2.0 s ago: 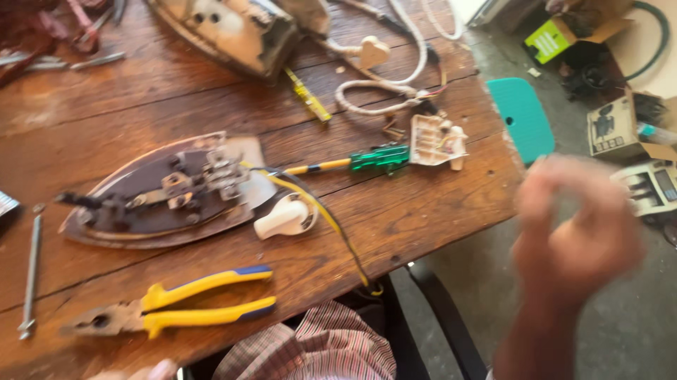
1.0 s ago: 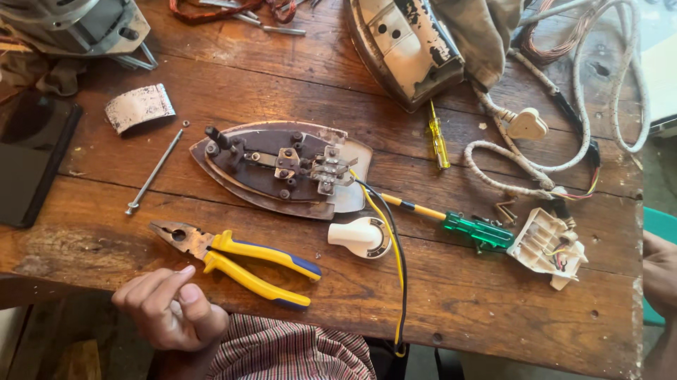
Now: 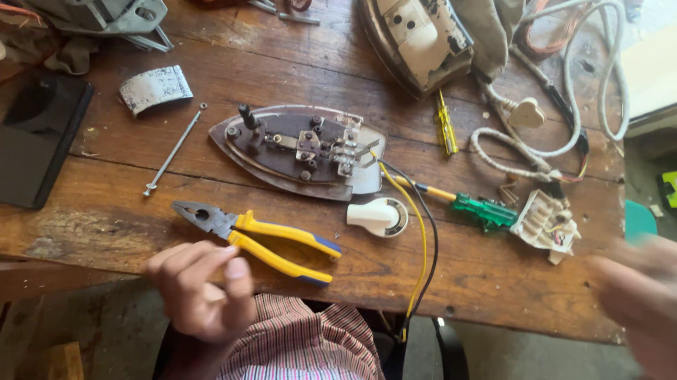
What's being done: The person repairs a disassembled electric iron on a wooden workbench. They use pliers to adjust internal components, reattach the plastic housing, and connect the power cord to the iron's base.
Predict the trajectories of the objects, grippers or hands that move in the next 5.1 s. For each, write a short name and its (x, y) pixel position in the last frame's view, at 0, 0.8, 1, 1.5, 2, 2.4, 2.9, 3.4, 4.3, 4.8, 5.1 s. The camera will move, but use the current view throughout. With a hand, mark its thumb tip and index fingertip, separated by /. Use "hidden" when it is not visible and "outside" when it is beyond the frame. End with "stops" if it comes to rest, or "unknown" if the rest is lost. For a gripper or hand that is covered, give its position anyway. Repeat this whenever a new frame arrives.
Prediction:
yellow and black wire with white plug: (428, 269) (414, 283) (408, 285) (417, 287) (420, 288) (421, 289) (430, 287) (424, 283) (504, 275) (490, 350) (302, 364)
left hand: (242, 257)/(236, 246) (394, 247)/(388, 221) (394, 244)/(387, 217) (387, 221)/(382, 203) (396, 149)/(392, 153) (388, 149)/(388, 153) (380, 172)/(374, 168) (386, 138)/(383, 137) (388, 116)/(385, 113) outside (256, 334)/(248, 374)
right hand: (562, 241)/(562, 222) (409, 173)/(422, 166) (402, 176)/(414, 162) (413, 164)/(422, 160) (406, 163)/(418, 159) (403, 165)/(405, 161) (421, 165)/(425, 158) (396, 167)/(397, 173) (501, 164)/(510, 177) (365, 358)/(334, 316) (456, 50)/(479, 37)

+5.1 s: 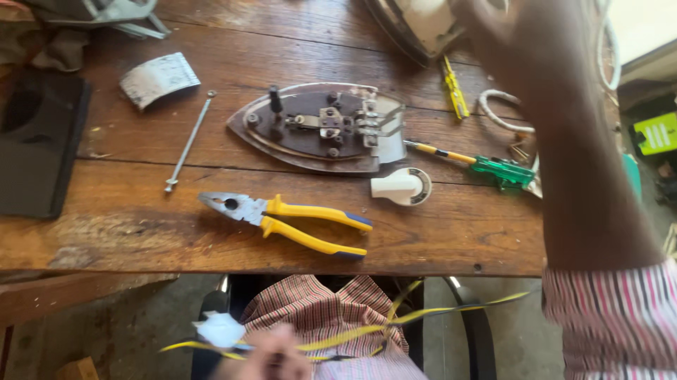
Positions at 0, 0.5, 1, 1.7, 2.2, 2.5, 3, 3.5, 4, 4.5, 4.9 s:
yellow and black wire with white plug: (338, 339) (257, 319) (363, 328) stops
iron housing with chipped black handle: (423, 23) outside (315, 92) (308, 106) (315, 87) (322, 96) (330, 94) (354, 117) (368, 133) (367, 139) (360, 127)
yellow-handled pliers: (276, 217) (276, 217) (276, 217) (309, 230) (203, 246) (157, 255) stops
left hand: (279, 321)/(277, 360) (140, 301)/(156, 315) (165, 300)/(163, 321) (340, 263)/(328, 213) (245, 285)/(227, 226) (262, 238)/(218, 157) (308, 159)/(295, 103) (312, 181)/(302, 124) (306, 175)/(302, 118) (312, 177)/(301, 122) (310, 176)/(300, 116)
right hand: (458, 14)/outside outside (432, 94)/(436, 40) (410, 120)/(404, 75) (394, 135)/(382, 91) (398, 137)/(387, 98) (404, 145)/(408, 94) (437, 194)/(424, 135) (473, 214)/(454, 158) (476, 220)/(452, 164) (454, 204)/(439, 146)

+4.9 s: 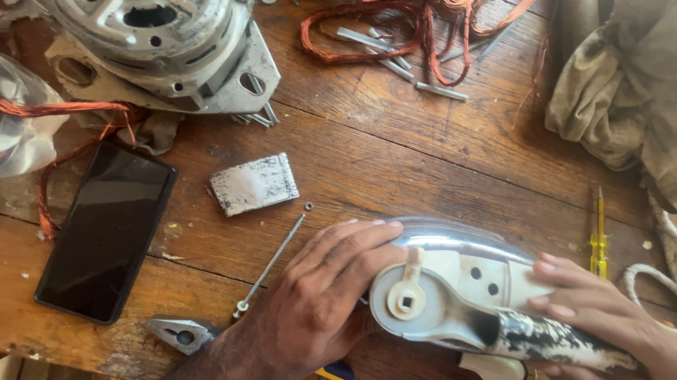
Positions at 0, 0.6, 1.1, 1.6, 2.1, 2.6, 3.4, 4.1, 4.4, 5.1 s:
iron housing with chipped black handle: (476, 298) (428, 269) (413, 252) (359, 247) (360, 266) (355, 262) (365, 263) (353, 270) (356, 288) (382, 284)
left hand: (389, 306)/(401, 244) (356, 282)/(355, 212) (344, 264)/(346, 198) (279, 253)/(279, 194) (256, 267)/(258, 199) (253, 264)/(253, 199) (256, 262)/(259, 197) (260, 272)/(260, 208) (263, 287)/(260, 222) (313, 316)/(314, 225)
right hand: (538, 362)/(549, 302) (496, 335)/(519, 250) (478, 310)/(508, 228) (442, 323)/(484, 239) (450, 357)/(486, 253) (449, 354)/(485, 253) (490, 325)/(490, 316) (440, 346)/(469, 239) (452, 354)/(480, 249) (464, 354)/(482, 250)

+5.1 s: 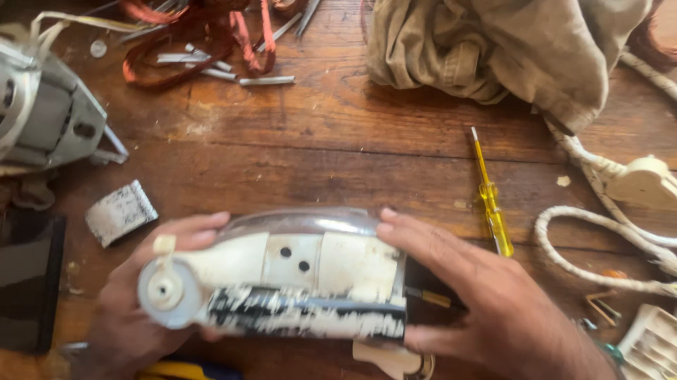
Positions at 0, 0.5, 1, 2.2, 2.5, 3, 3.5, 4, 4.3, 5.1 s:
iron housing with chipped black handle: (288, 283) (316, 241) (292, 234) (313, 253) (363, 236) (427, 255) (470, 268) (471, 273) (459, 264) (456, 257)
left hand: (232, 324)/(211, 238) (277, 291)/(237, 195) (256, 284)/(231, 192) (251, 286)/(240, 222) (280, 282)/(273, 206) (298, 301)/(293, 224) (299, 312)/(281, 239) (264, 351)/(249, 215) (265, 352)/(239, 247) (304, 332)/(240, 327)
right hand: (401, 343)/(388, 228) (407, 290)/(404, 190) (381, 295)/(382, 188) (406, 305)/(395, 199) (434, 284)/(439, 178) (516, 283)/(510, 185) (619, 253)/(591, 209) (625, 226)/(592, 215) (604, 213)/(573, 201) (612, 217)/(584, 197)

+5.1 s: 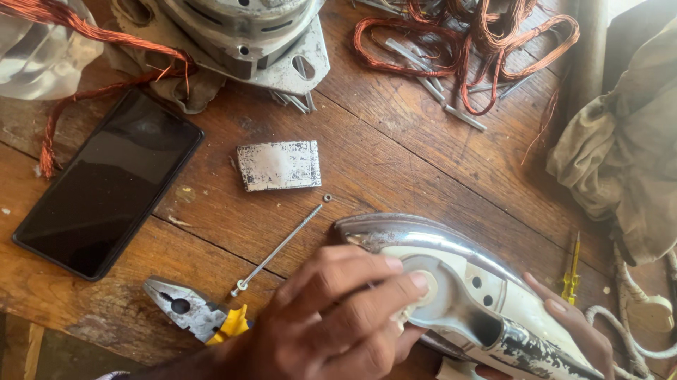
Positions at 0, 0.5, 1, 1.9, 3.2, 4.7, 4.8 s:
iron housing with chipped black handle: (478, 308) (484, 304) (481, 306) (465, 292) (463, 280) stops
left hand: (424, 345)/(384, 326) (410, 315)/(415, 240) (410, 316)/(414, 239) (403, 302)/(403, 224) (403, 282)/(409, 214) (358, 288)/(380, 217) (355, 290)/(379, 220)
right hand: (558, 312)/(536, 289) (553, 302)/(516, 273) (549, 302)/(526, 277) (473, 352)/(535, 277) (472, 323)/(536, 266) (457, 318)/(539, 244) (455, 323)/(539, 253)

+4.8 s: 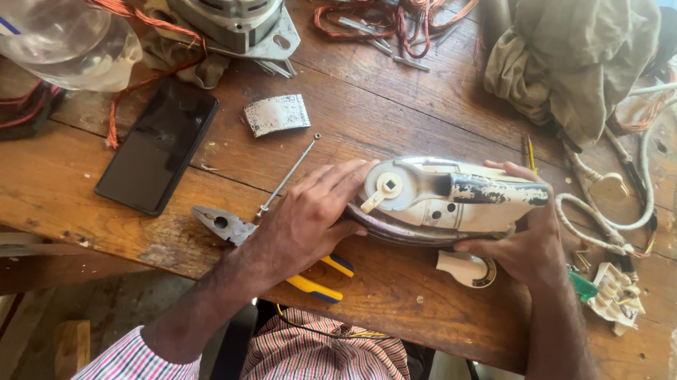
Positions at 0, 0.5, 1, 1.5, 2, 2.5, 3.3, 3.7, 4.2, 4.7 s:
iron housing with chipped black handle: (446, 203) (438, 204) (433, 198) (438, 195) (441, 197) (456, 198) (461, 204) (454, 218) (466, 275) (483, 281)
left hand: (361, 235)/(367, 167) (356, 242)/(351, 174) (353, 234)/(355, 170) (359, 227)/(362, 165) (360, 238)/(359, 168) (378, 238)/(372, 191) (375, 257)/(394, 235) (380, 290)/(389, 247) (374, 281)/(356, 233) (386, 282)/(381, 258)
right hand: (456, 251)/(507, 168) (457, 258)/(515, 168) (452, 243)/(500, 162) (457, 240)/(503, 167) (464, 247)/(505, 165) (481, 252)/(517, 165) (475, 263)/(516, 166) (477, 274)/(508, 185) (555, 261)/(530, 244) (590, 280)/(548, 262)

